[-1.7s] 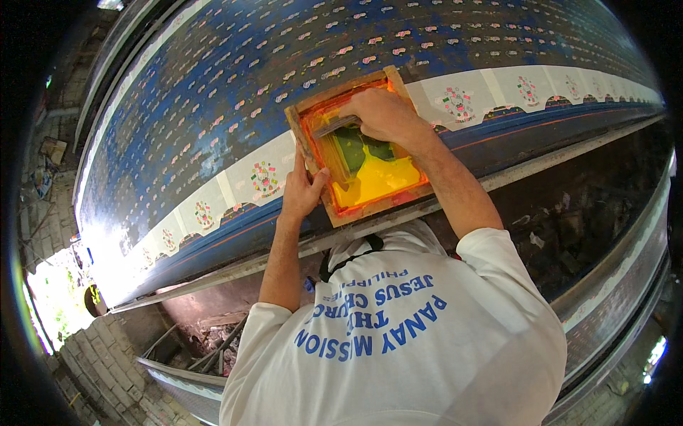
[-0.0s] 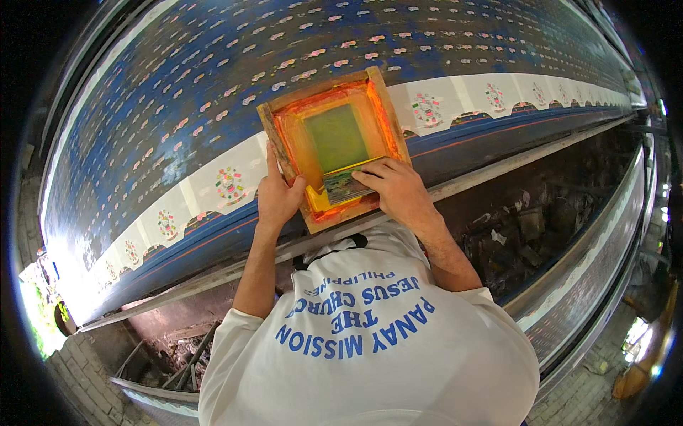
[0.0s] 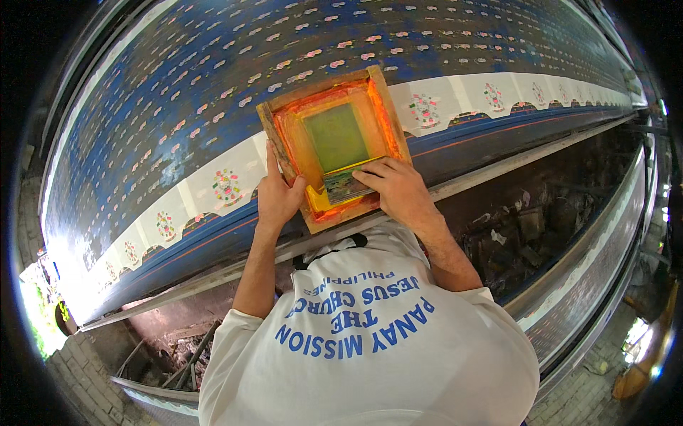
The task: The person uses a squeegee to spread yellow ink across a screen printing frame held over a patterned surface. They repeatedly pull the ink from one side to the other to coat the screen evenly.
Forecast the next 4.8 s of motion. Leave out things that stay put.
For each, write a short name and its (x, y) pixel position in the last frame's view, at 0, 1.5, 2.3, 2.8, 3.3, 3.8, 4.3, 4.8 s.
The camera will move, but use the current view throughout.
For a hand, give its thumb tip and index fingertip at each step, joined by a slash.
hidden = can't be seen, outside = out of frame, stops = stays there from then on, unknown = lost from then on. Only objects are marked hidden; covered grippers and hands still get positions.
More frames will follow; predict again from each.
wooden screen printing frame: (336, 148) (413, 118) (419, 119) (420, 122) (421, 117) (483, 105) stops
small ink-stained squeegee: (353, 182) (421, 122) (428, 120) (432, 124) (439, 146) (499, 131) (501, 129) (492, 111)
left hand: (301, 175)/(266, 141) (382, 139)/(350, 105) (387, 139)/(355, 105) (390, 140)/(355, 106) (385, 140)/(352, 106) (452, 120)/(426, 86) (455, 120)/(431, 88) (460, 120)/(434, 86)
right hand: (380, 187)/(359, 172) (441, 123)/(425, 113) (456, 120)/(433, 109) (456, 127)/(436, 114) (461, 156)/(445, 139) (511, 140)/(503, 124) (513, 140)/(504, 125) (507, 113)/(494, 104)

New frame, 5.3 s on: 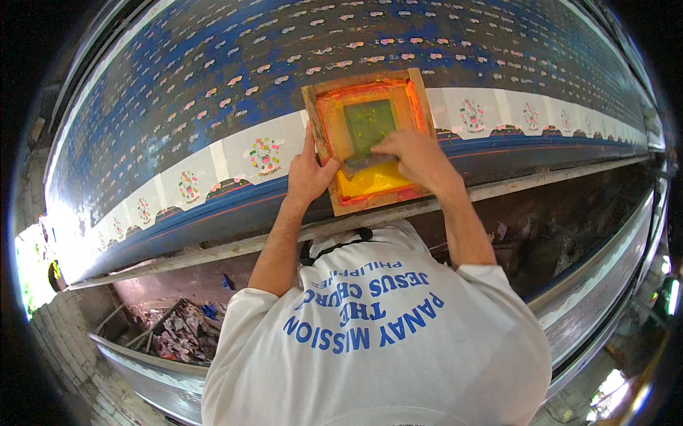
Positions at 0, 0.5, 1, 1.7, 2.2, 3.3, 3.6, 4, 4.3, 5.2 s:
wooden screen printing frame: (370, 141) (376, 140) (374, 142) (431, 129) (464, 126) (461, 126) (460, 124) (463, 126) (467, 127) (522, 124)
small ink-stained squeegee: (370, 161) (373, 102) (387, 170) (443, 158) (475, 156) (471, 145) (471, 132) (466, 99) (477, 155) (533, 151)
left hand: (334, 159)/(306, 122) (337, 158)/(309, 120) (338, 160)/(309, 123) (390, 147)/(360, 105) (429, 139)/(403, 100) (432, 138)/(406, 100) (432, 137)/(406, 98) (435, 138)/(408, 100) (436, 140)/(408, 101) (495, 134)/(476, 98)
right hand: (400, 156)/(377, 148) (402, 108)/(380, 95) (413, 179)/(394, 161) (465, 172)/(452, 150) (487, 172)/(481, 149) (492, 149)/(478, 136) (492, 137)/(477, 125) (484, 107)/(470, 95) (495, 166)/(485, 147) (540, 164)/(537, 146)

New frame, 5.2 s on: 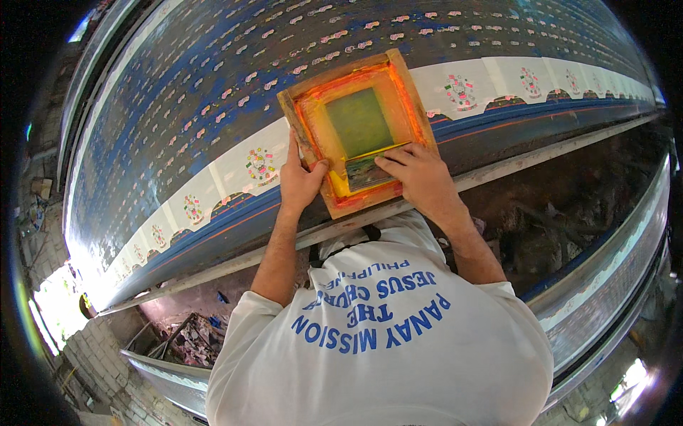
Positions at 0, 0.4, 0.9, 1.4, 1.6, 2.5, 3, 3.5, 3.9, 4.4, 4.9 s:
wooden screen printing frame: (359, 133) (360, 132) (362, 130) (367, 132) (366, 133) (365, 133) (440, 106) (453, 102) (446, 103) (451, 105) (455, 106)
small ink-stained squeegee: (375, 169) (375, 169) (353, 117) (369, 164) (372, 168) (382, 165) (459, 139) (474, 136) (465, 118) (456, 107) (455, 87)
left hand: (323, 161)/(289, 129) (321, 159)/(291, 126) (326, 157)/(293, 124) (320, 144)/(300, 126) (320, 145)/(299, 125) (332, 153)/(297, 124) (400, 127)/(362, 90) (410, 121)/(380, 87) (415, 123)/(386, 88) (420, 122)/(384, 88) (424, 121)/(390, 87)
right hand: (398, 183)/(381, 160) (399, 185)/(380, 159) (377, 115)/(358, 105) (398, 155)/(372, 152) (404, 165)/(374, 158) (413, 170)/(389, 155) (480, 152)/(467, 131) (491, 145)/(478, 128) (485, 122)/(473, 110) (481, 110)/(463, 101) (482, 90)/(460, 76)

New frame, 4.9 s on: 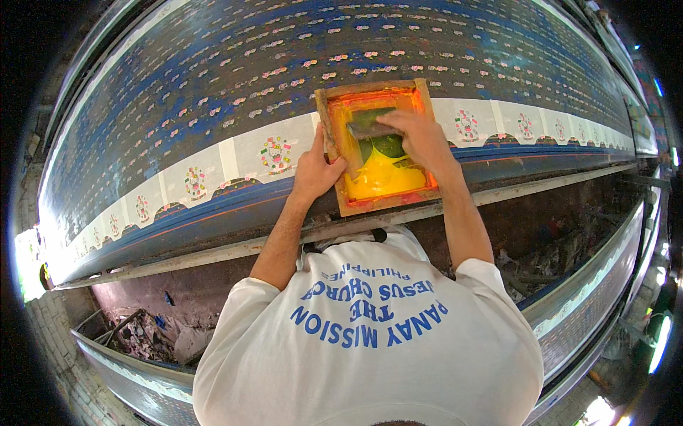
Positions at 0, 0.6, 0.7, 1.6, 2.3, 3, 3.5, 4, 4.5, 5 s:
wooden screen printing frame: (378, 147) (378, 149) (378, 147) (458, 136) (463, 137) (457, 139) (460, 139) (459, 140) (488, 134) (519, 135)
small ink-stained squeegee: (375, 129) (381, 174) (382, 178) (466, 167) (470, 167) (466, 135) (466, 125) (468, 156) (495, 163) (528, 161)
left hand: (341, 160)/(317, 125) (343, 161)/(316, 126) (342, 160)/(315, 125) (421, 147)/(397, 111) (429, 147)/(404, 112) (430, 147)/(402, 114) (435, 149)/(405, 115) (433, 151)/(404, 117) (456, 147)/(433, 105) (493, 143)/(475, 110)
right hand: (404, 133)/(381, 118) (408, 176)/(389, 163) (408, 185)/(390, 169) (483, 175)/(472, 160) (488, 176)/(475, 160) (489, 143)/(472, 129) (490, 134)/(474, 116) (491, 162)/(473, 148) (512, 172)/(500, 155) (538, 171)/(531, 155)

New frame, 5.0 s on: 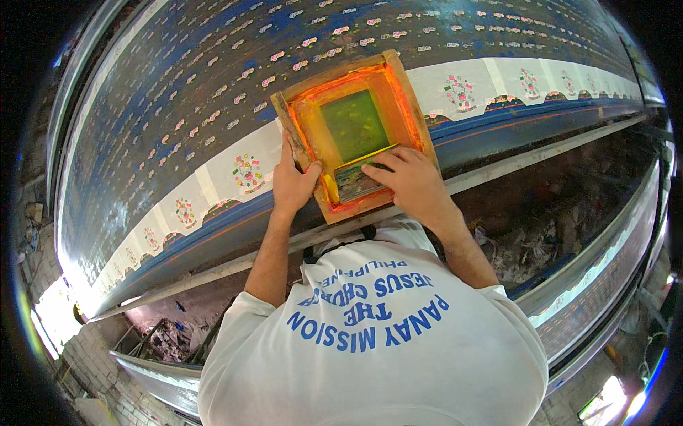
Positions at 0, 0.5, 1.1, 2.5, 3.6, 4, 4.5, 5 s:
wooden screen printing frame: (355, 135) (355, 136) (356, 135) (380, 125) (456, 106) (451, 105) (454, 108) (457, 110)
small ink-stained squeegee: (364, 177) (366, 178) (356, 143) (400, 159) (468, 142) (438, 68) (469, 138) (457, 80)
left hand: (316, 163)/(283, 129) (314, 164)/(281, 130) (319, 160)/(285, 130) (338, 152)/(298, 113) (414, 124)/(379, 90) (420, 122)/(383, 85) (423, 124)/(384, 87) (427, 126)/(387, 88)
right hand: (395, 183)/(367, 167) (391, 187)/(368, 170) (388, 144)/(362, 134) (435, 169)/(410, 151) (484, 145)/(471, 133) (460, 70)/(441, 60) (497, 137)/(472, 130) (482, 84)/(462, 71)

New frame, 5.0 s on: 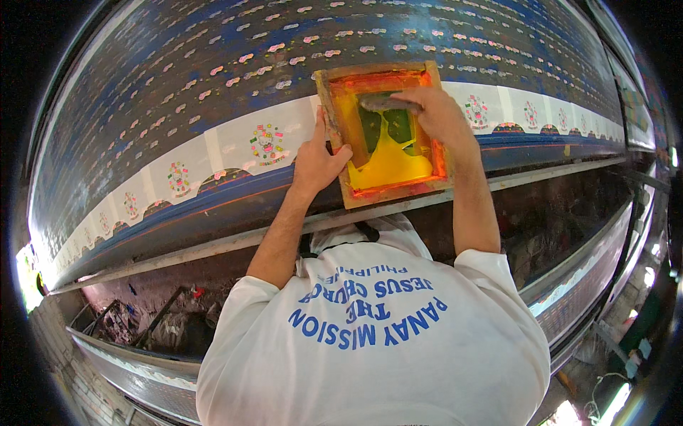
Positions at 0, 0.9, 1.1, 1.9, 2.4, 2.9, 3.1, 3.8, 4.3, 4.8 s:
wooden screen printing frame: (383, 134) (439, 120) (468, 121) (471, 123) (468, 125) (469, 125) (472, 125) (477, 121) (524, 122) (520, 123)
small ink-stained squeegee: (390, 103) (454, 153) (481, 151) (484, 155) (471, 109) (479, 124) (472, 90) (487, 151) (534, 148) (532, 149)
left hand: (348, 149)/(314, 107) (393, 134)/(366, 91) (432, 132)/(406, 90) (434, 135)/(406, 96) (440, 133)/(412, 94) (439, 134)/(411, 94) (444, 133)/(415, 91) (441, 133)/(421, 90) (496, 131)/(482, 93) (492, 130)/(476, 94)
right hand: (417, 108)/(397, 94) (470, 168)/(459, 149) (496, 163)/(487, 147) (504, 166)/(488, 149) (493, 113)/(475, 100) (502, 131)/(486, 116) (493, 95)/(477, 80) (501, 165)/(491, 147) (542, 160)/(537, 143) (538, 162)/(533, 145)

